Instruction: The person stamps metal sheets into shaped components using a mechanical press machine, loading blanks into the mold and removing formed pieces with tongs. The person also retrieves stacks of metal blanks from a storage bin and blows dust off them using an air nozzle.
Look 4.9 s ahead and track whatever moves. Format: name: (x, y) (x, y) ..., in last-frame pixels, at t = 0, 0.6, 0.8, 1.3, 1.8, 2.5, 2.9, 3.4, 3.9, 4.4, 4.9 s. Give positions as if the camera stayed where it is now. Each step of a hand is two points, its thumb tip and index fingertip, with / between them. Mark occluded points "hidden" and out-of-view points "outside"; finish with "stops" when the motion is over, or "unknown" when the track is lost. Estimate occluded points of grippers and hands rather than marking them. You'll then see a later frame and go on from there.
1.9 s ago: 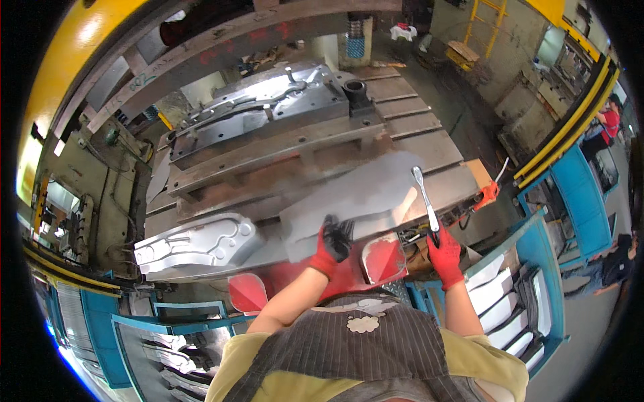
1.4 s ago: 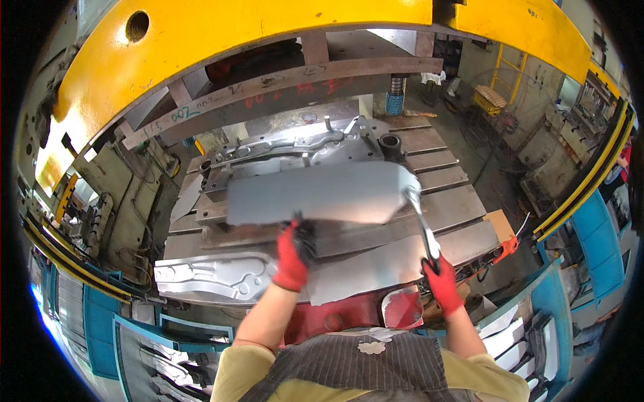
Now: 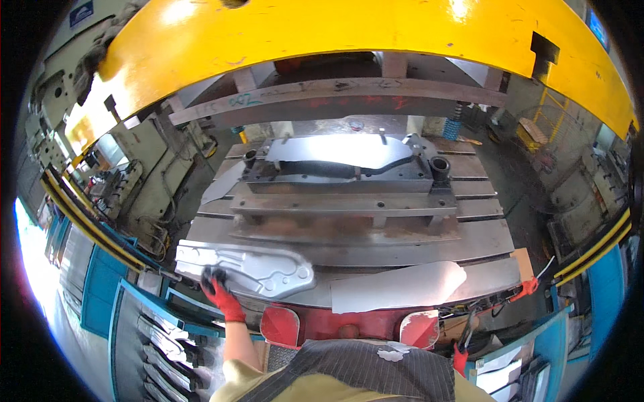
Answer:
metal tongs with red handles: (467, 334) hidden hidden hidden (501, 290) (420, 173) (421, 163) (378, 247) (330, 294) (412, 290) (461, 303)
metal sheet workpiece: (339, 152) (339, 152) (339, 152) (339, 152) (339, 152) (339, 152) (339, 145) (269, 202) (242, 267) stops
left hand: (212, 277)/(206, 269) (267, 334)/(273, 323) (259, 338)/(264, 329) (262, 339)/(264, 330) (229, 309)/(222, 302) (248, 232)/(256, 219) (331, 143)/(340, 142) (253, 211)/(257, 203) (231, 277)/(221, 278) (279, 280)/(264, 260) (376, 323)/(381, 310)
right hand: (451, 326)/(454, 324) (430, 332)/(428, 334) (426, 332)/(425, 330) (425, 327)/(421, 327) (486, 304)/(486, 301) (417, 196)/(423, 191) (423, 191)/(430, 176) (393, 285)/(392, 270) (353, 322)/(350, 298) (415, 317)/(417, 316) (454, 321)/(454, 321)

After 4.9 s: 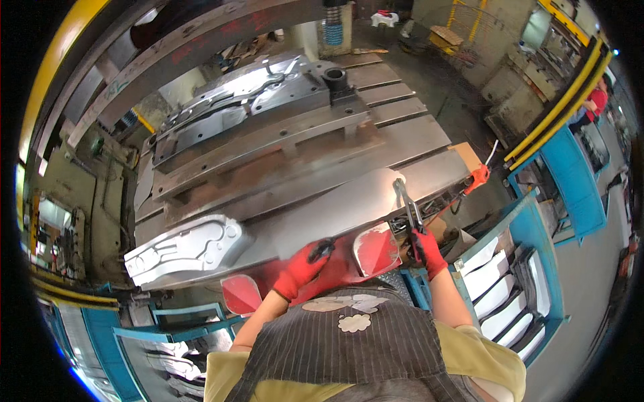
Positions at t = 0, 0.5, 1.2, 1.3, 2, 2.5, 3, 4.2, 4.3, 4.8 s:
metal tongs with red handles: (411, 209) (408, 209) (399, 201) (378, 182) (307, 90) (296, 146) (406, 238) hidden hidden (402, 158)
metal sheet workpiece: (337, 213) (337, 213) (298, 166) (269, 157) (226, 98) (227, 101) (231, 96) stops
left hand: (326, 257)/(326, 242) (309, 246)/(326, 247) (251, 206)/(262, 189) (229, 201)/(239, 185) (201, 122)/(207, 122) (210, 125)/(203, 128) (176, 304)/(163, 301) (228, 248)/(222, 244) (227, 262)/(220, 260) (168, 291)/(159, 284)
right hand: (410, 230)/(410, 229) (404, 237)/(410, 224) (397, 240)/(403, 228) (380, 223)/(384, 213) (314, 113)/(317, 112) (315, 184)/(315, 182) (404, 259)/(404, 256) (379, 252)/(385, 255) (381, 249)/(385, 251) (397, 192)/(398, 189)

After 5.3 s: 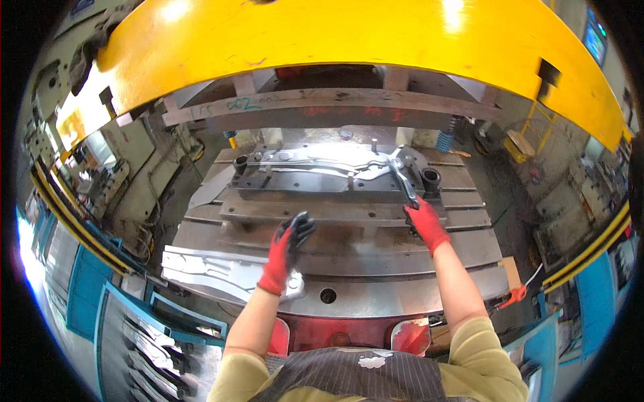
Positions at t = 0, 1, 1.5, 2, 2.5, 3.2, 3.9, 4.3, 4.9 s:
metal tongs with red handles: (404, 184) (416, 240) (319, 299) (328, 306) (484, 295) (483, 280) (483, 280) (483, 280) hidden
metal sheet workpiece: (330, 161) (295, 192) (222, 273) (227, 282) (227, 282) hidden hidden hidden hidden
left hand: (290, 225)/(300, 214) (308, 222)/(308, 206) (225, 283)/(228, 284) (246, 267)/(225, 252) (284, 277)/(279, 252) (302, 277)/(302, 257) (414, 373)/(432, 368) outside outside
right hand: (404, 208)/(409, 201) (419, 278)/(418, 273) (344, 326)/(341, 311) (352, 328)/(346, 322) (475, 314)/(478, 311) (473, 309)/(487, 301) outside outside outside

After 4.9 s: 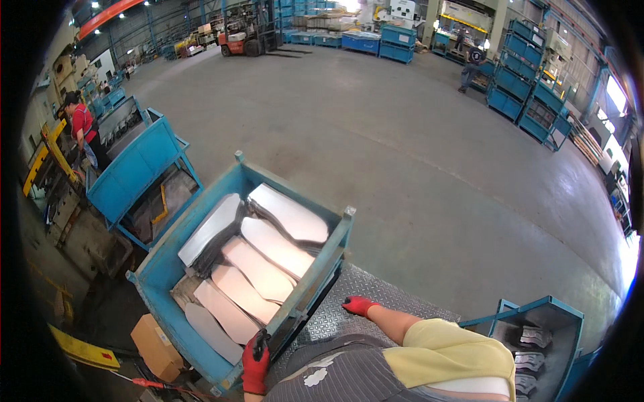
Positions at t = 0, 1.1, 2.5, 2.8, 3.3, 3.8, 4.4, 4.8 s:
left hand: (266, 345)/(263, 335) (287, 294)/(291, 292) (302, 284)/(311, 285) (297, 291)/(306, 291) (301, 285)/(309, 284) (312, 292)/(311, 288) (310, 296)/(314, 297) (307, 300)/(307, 300)
right hand: (342, 307)/(347, 300) (313, 269)/(319, 267) (304, 280)/(310, 277) (285, 295)/(290, 301) (306, 274)/(314, 265) (308, 278)/(317, 269) (310, 277)/(316, 274) (308, 281)/(313, 278)

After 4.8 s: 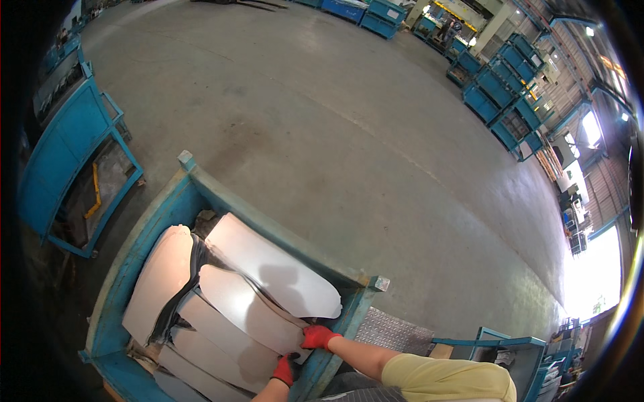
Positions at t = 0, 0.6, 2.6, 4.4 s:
stack of flat metal blanks: (252, 312) (249, 319) (197, 332) outside
left hand: (300, 358)/(298, 355) (290, 350)/(301, 345) (279, 379)/(282, 374) outside
right hand: (304, 347)/(307, 336) (304, 343)/(309, 333) (233, 290)/(230, 306) (283, 386)/(291, 391)

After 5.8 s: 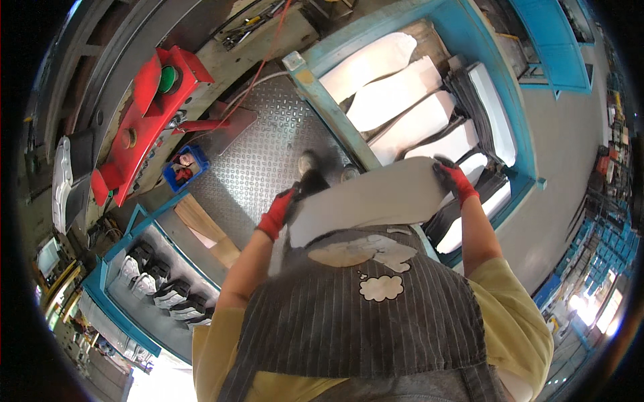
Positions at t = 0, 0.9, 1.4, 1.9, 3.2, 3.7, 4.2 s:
stack of flat metal blanks: (364, 199) (359, 200) (367, 198) (372, 210) (374, 216) (360, 213) (257, 206)
left hand: (291, 188)/(300, 194) (286, 185)/(302, 190) (295, 186)/(300, 185) (303, 193)/(309, 200) (300, 200)/(306, 207) (280, 208)/(285, 212) (192, 237)/(196, 226)
right hand: (437, 165)/(434, 161) (432, 168)/(433, 165) (442, 167)/(437, 163) (450, 186)/(444, 186) (442, 192)/(438, 190) (435, 174)/(431, 169) (347, 131)/(340, 117)

